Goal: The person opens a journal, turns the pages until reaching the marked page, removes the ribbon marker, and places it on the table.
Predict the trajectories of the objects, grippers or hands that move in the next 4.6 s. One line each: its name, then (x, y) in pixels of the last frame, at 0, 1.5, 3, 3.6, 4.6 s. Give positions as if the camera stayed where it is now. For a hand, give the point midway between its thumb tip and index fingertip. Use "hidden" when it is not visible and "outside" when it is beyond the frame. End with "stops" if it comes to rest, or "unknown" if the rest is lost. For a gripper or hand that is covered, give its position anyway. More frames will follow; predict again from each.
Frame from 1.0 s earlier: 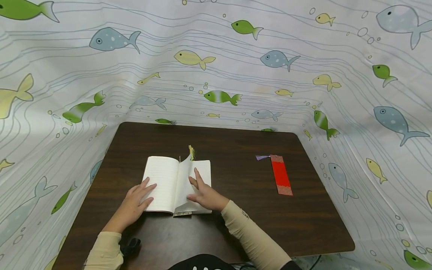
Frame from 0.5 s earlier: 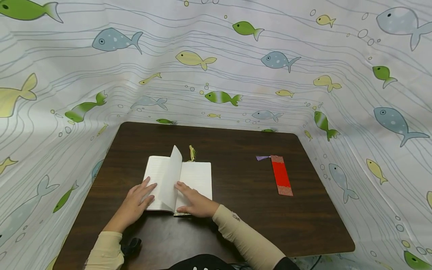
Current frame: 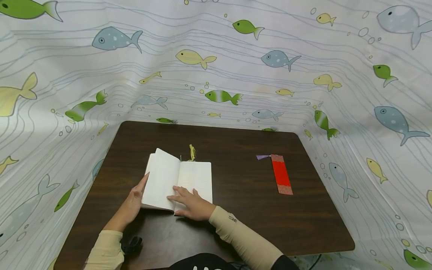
right hand: (166, 207) (203, 196) (172, 199) (165, 207) (180, 188)

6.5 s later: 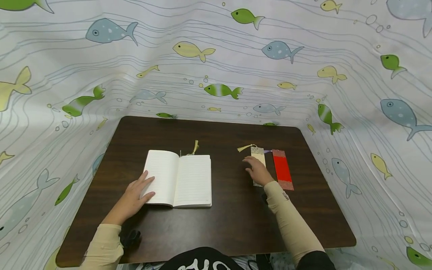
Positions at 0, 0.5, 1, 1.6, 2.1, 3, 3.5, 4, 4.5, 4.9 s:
left hand: (149, 187) (148, 188) (149, 187) (148, 185) (142, 175) (146, 186) stops
right hand: (240, 167) (197, 187) (195, 189) (188, 176) (162, 193) (189, 190) (199, 189) (197, 179) (188, 181) (174, 191)

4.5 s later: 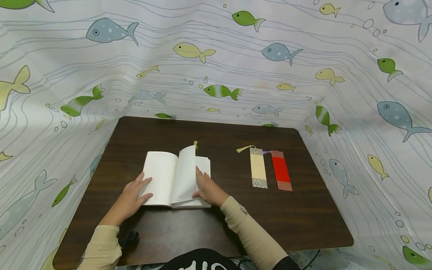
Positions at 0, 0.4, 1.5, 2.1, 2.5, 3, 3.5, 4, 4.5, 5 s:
white lined journal: (176, 180) (176, 180) (176, 180) (176, 180) (176, 180) (176, 180) (175, 179) (175, 179) (173, 179) (166, 179)
right hand: (188, 182) (174, 192) (178, 197) (198, 192) (196, 190) (189, 180) (160, 197) (164, 192) (191, 171) (183, 173)

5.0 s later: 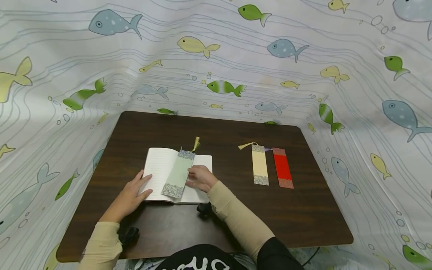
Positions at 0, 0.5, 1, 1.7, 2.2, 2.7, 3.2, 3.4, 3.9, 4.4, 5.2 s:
white lined journal: (169, 175) (170, 175) (174, 176) (178, 176) stops
pale green bookmark with tassel: (179, 174) (182, 172) (221, 166) (239, 166) stops
right hand: (185, 169) (187, 167) (225, 161) (243, 159) (243, 155) (202, 176) (197, 187) (197, 185) (195, 174) (176, 177) (172, 195)

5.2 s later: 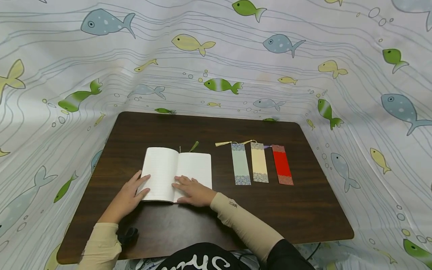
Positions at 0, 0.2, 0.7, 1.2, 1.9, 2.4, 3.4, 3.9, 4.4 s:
right hand: (170, 195) (183, 189) (200, 186) (198, 174) (180, 174) (160, 197) (198, 185) (199, 184) (192, 173)

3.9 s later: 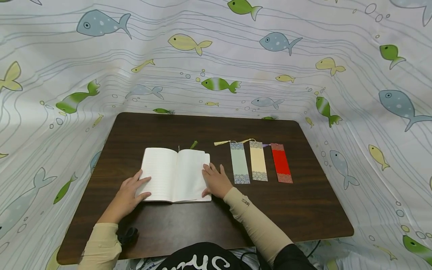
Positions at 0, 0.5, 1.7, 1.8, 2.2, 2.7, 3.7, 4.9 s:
blue and olive bookmark with green tassel: hidden (188, 183) (188, 183) (190, 173) (196, 173) (195, 174) (190, 171) (224, 164)
right hand: (197, 184) (190, 173) (165, 198) (169, 195) (177, 191) (186, 180) (192, 170) (226, 164)

